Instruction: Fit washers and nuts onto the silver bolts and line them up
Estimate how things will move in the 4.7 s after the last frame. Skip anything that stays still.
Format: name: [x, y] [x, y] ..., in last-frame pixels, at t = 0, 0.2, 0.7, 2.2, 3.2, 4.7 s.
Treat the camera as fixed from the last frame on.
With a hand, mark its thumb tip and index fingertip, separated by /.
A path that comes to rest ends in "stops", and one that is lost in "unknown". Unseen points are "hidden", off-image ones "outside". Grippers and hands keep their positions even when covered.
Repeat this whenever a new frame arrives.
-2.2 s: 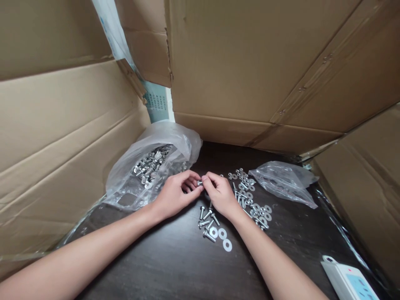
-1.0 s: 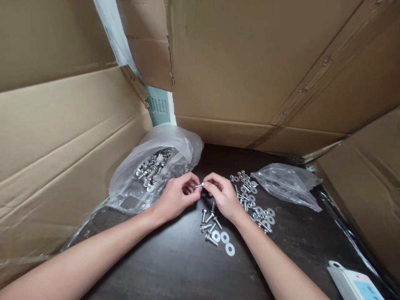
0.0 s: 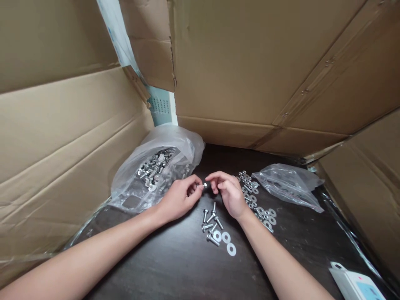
right hand: [217, 186]/[206, 183] [214, 186]/[206, 186] [217, 186]/[208, 187] [206, 185]/[204, 186] [217, 186]/[207, 188] [210, 187]/[207, 189]

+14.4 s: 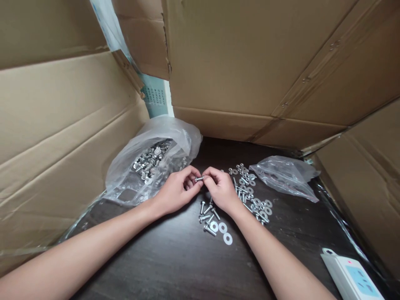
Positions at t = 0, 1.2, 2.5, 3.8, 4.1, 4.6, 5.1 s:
right hand: [204, 178]/[204, 183] [203, 180]/[200, 176] [203, 181]/[204, 183] [205, 169]/[205, 181] [203, 170]/[208, 185] [205, 170]/[207, 186] [201, 177]/[204, 185]

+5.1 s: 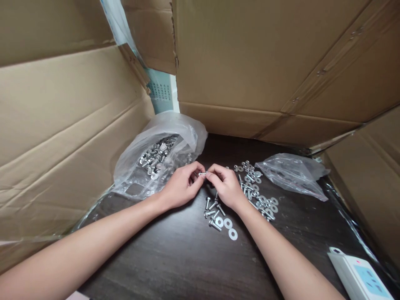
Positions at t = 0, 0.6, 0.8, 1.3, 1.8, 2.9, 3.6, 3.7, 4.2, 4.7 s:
right hand: [206, 173]/[209, 181] [212, 174]/[214, 188] [209, 174]/[213, 186] [209, 166]/[212, 194] [210, 165]/[213, 188] [208, 172]/[211, 182] [208, 173]/[210, 181] [207, 172]/[210, 182] [209, 166]/[215, 182] [207, 167]/[214, 183]

